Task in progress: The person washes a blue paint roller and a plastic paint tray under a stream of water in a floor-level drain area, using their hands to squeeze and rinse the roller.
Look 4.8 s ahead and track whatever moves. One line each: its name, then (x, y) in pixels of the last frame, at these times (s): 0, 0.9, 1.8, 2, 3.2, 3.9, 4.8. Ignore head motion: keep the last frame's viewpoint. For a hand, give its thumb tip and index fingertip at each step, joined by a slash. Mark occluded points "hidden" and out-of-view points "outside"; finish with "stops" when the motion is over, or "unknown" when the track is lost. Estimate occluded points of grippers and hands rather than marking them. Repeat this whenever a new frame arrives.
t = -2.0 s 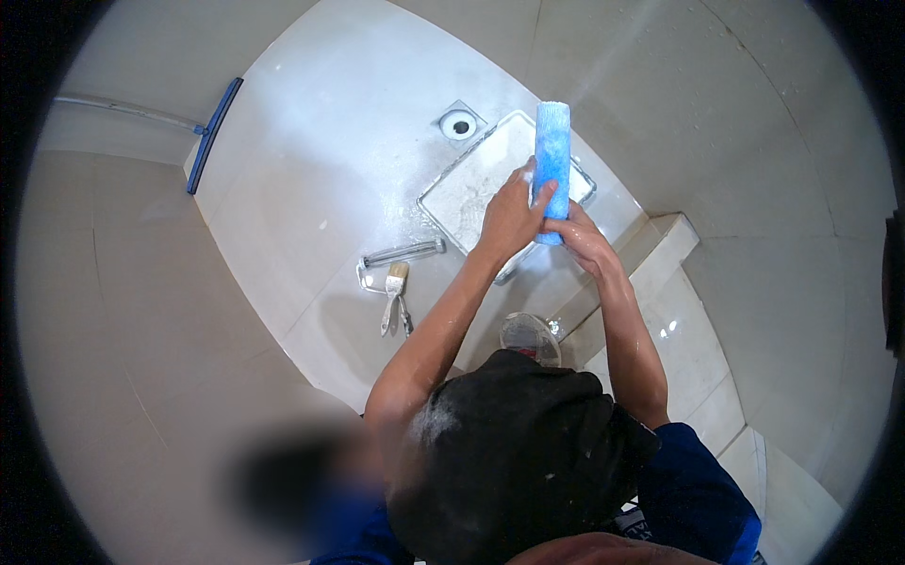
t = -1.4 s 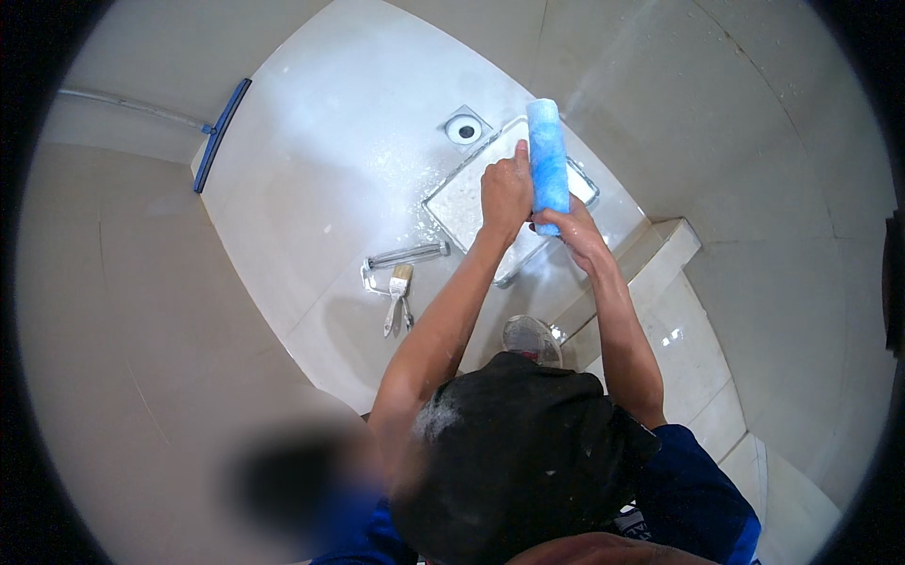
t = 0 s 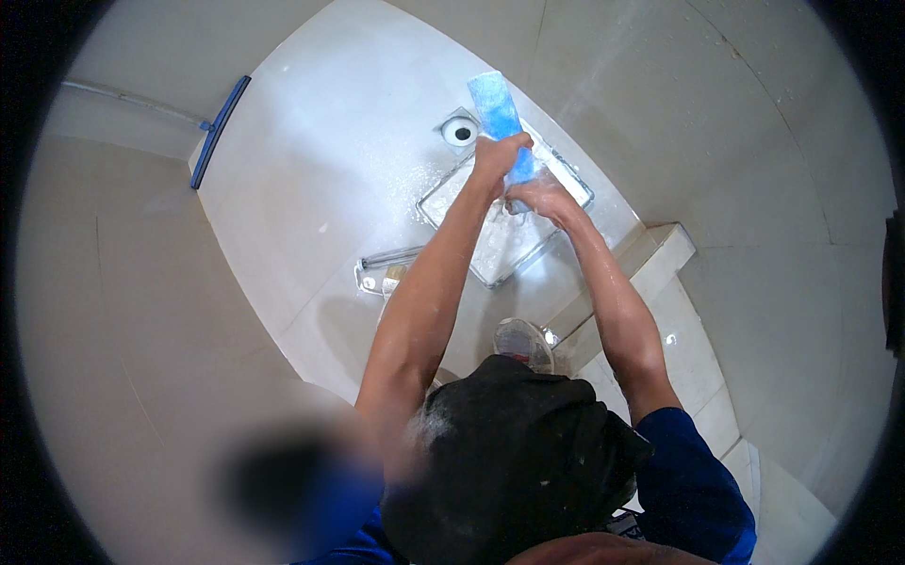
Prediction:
blue paint roller cover: (506, 138) (510, 170) (520, 202) (520, 179) (532, 157) (511, 174) (516, 131)
left hand: (527, 140)/(523, 143) (498, 121)/(512, 138) (494, 156)/(516, 170) (498, 159)/(515, 171) (518, 180)/(505, 157) (485, 160)/(501, 177) (530, 111)/(520, 115)
right hand: (504, 193)/(507, 189) (512, 216)/(504, 211) (518, 208)/(506, 215) (529, 169)/(504, 181) (540, 145)/(519, 150) (520, 172)/(493, 175) (509, 168)/(519, 153)

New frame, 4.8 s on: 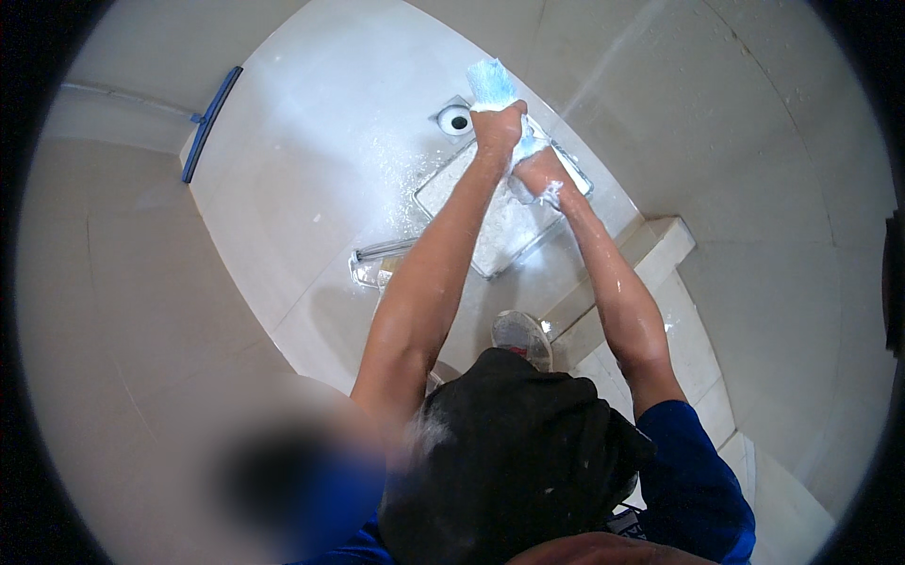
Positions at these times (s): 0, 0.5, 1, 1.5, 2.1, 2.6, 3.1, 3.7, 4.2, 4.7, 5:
blue paint roller cover: (509, 123) (515, 150) (520, 179) (501, 149) (541, 210) (529, 213) (523, 181) (530, 199) (535, 200) (528, 179) (529, 175)
left hand: (524, 103)/(513, 107) (530, 135)/(518, 135) (515, 107)/(521, 110) (494, 95)/(488, 101) (550, 156)/(544, 162) (514, 144)/(521, 145) (508, 125)/(502, 133) (533, 158)/(516, 155) (540, 162)/(530, 161) (506, 108)/(516, 117) (534, 136)/(507, 124)
right hand: (501, 161)/(511, 145) (505, 188)/(512, 180) (516, 217)/(507, 207) (495, 190)/(509, 188) (528, 245)/(535, 231) (527, 247)/(520, 228) (516, 219)/(518, 220) (525, 234)/(540, 216) (529, 232)/(544, 218) (507, 200)/(535, 170) (523, 171)/(533, 156)

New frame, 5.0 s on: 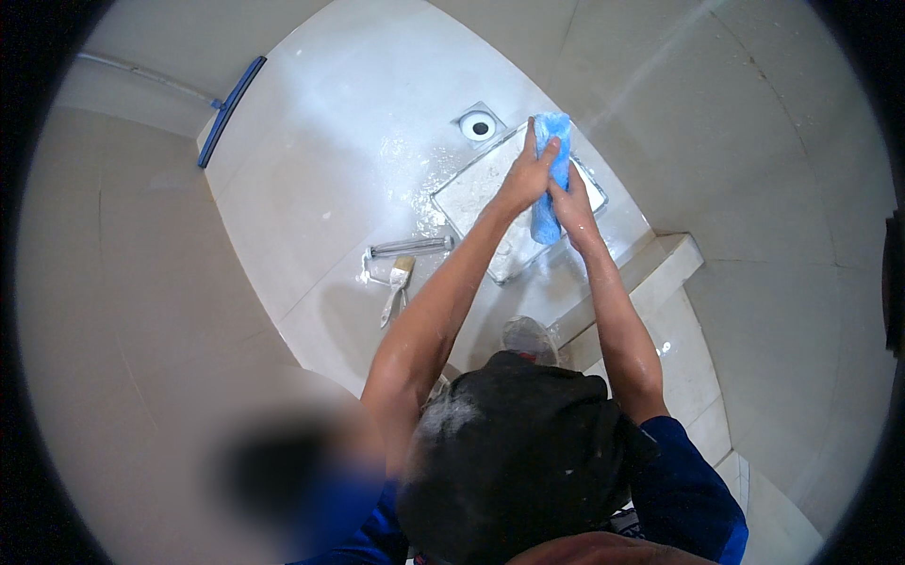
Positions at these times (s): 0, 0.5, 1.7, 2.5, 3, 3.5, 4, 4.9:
blue paint roller cover: (550, 178) (560, 196) (525, 178) (511, 159) (515, 119) (526, 108) (522, 117) (526, 117)
left hand: (558, 140)/(531, 127) (542, 178)/(549, 179) (505, 202)/(490, 181) (509, 151)/(495, 141) (542, 119)/(531, 113) (550, 119)/(548, 121) (540, 116)/(534, 121) (548, 121)/(552, 123)
right hand: (544, 174)/(554, 160) (562, 180)/(553, 181) (553, 165)/(550, 164) (543, 189)/(549, 179) (521, 185)/(522, 175) (531, 178)/(532, 178) (534, 181)/(543, 170) (536, 191)/(531, 183)

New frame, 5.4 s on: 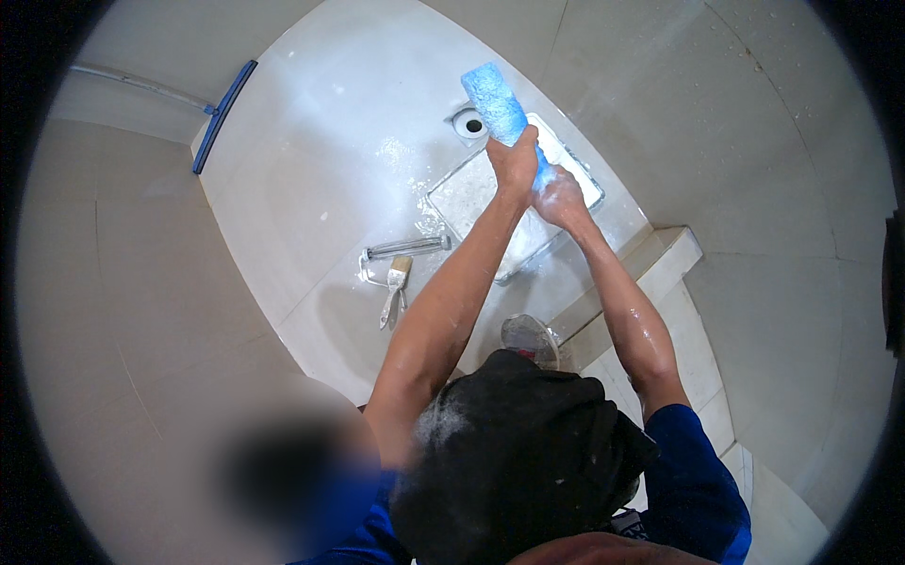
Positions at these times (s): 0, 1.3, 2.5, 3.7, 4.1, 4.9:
blue paint roller cover: (512, 130) (516, 135) (525, 144) (545, 151) (532, 155) (543, 146)
left hand: (530, 129)/(526, 131) (518, 150)/(504, 144) (535, 185)/(519, 165) (529, 181)/(538, 156) (522, 176)/(516, 153) (530, 140)/(550, 154)
right hand: (529, 190)/(539, 180) (552, 156)/(530, 167) (543, 176)/(538, 181) (549, 155)/(531, 162) (540, 164)/(521, 178) (567, 166)/(534, 168)

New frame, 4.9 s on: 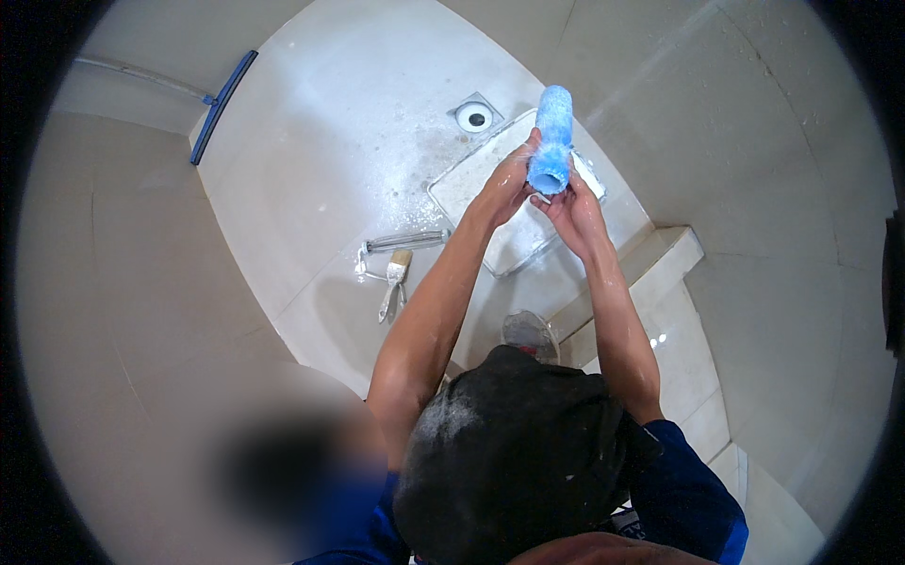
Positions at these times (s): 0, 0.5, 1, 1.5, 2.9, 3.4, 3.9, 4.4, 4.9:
blue paint roller cover: (552, 140) (539, 145) (540, 161) (550, 150) (512, 186) (504, 190) (494, 197) (490, 181) (512, 181)
left hand: (539, 133)/(558, 148) (543, 148)/(526, 143) (523, 150)/(545, 167) (540, 142)/(553, 152) (509, 191)/(498, 209) (507, 196)/(492, 215) (497, 199)/(480, 217) (466, 183)/(492, 198) (507, 187)/(514, 209)
right hand: (575, 160)/(541, 161) (547, 171)/(552, 170) (547, 174)/(532, 175) (545, 161)/(534, 165) (494, 153)/(494, 160) (489, 145)/(488, 158) (492, 134)/(485, 157) (488, 168)/(480, 181) (500, 157)/(493, 162)

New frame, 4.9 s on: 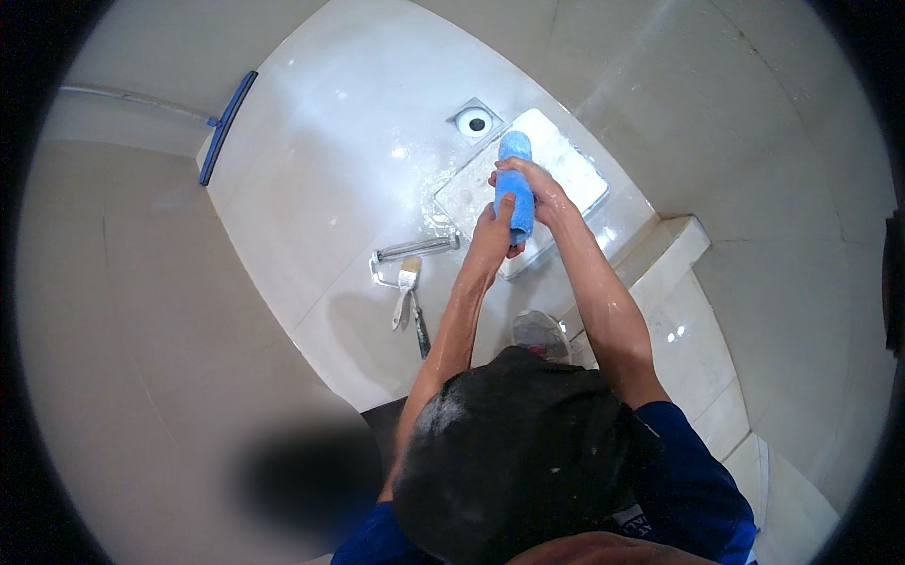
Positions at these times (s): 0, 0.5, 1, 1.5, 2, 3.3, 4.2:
blue paint roller cover: (515, 186) (530, 187) (547, 137) (576, 120) (579, 100) (600, 67) (569, 74)
left hand: (509, 194)/(518, 214) (539, 207)/(511, 217) (544, 127)/(576, 141) (574, 123)/(599, 124) (569, 80)/(607, 98) (600, 41)/(595, 54) (578, 69)/(543, 68)
right hand: (500, 163)/(495, 169) (518, 151)/(515, 155) (525, 96)/(529, 128) (574, 105)/(584, 117) (594, 113)/(607, 103) (634, 131)/(648, 120) (592, 72)/(607, 84)

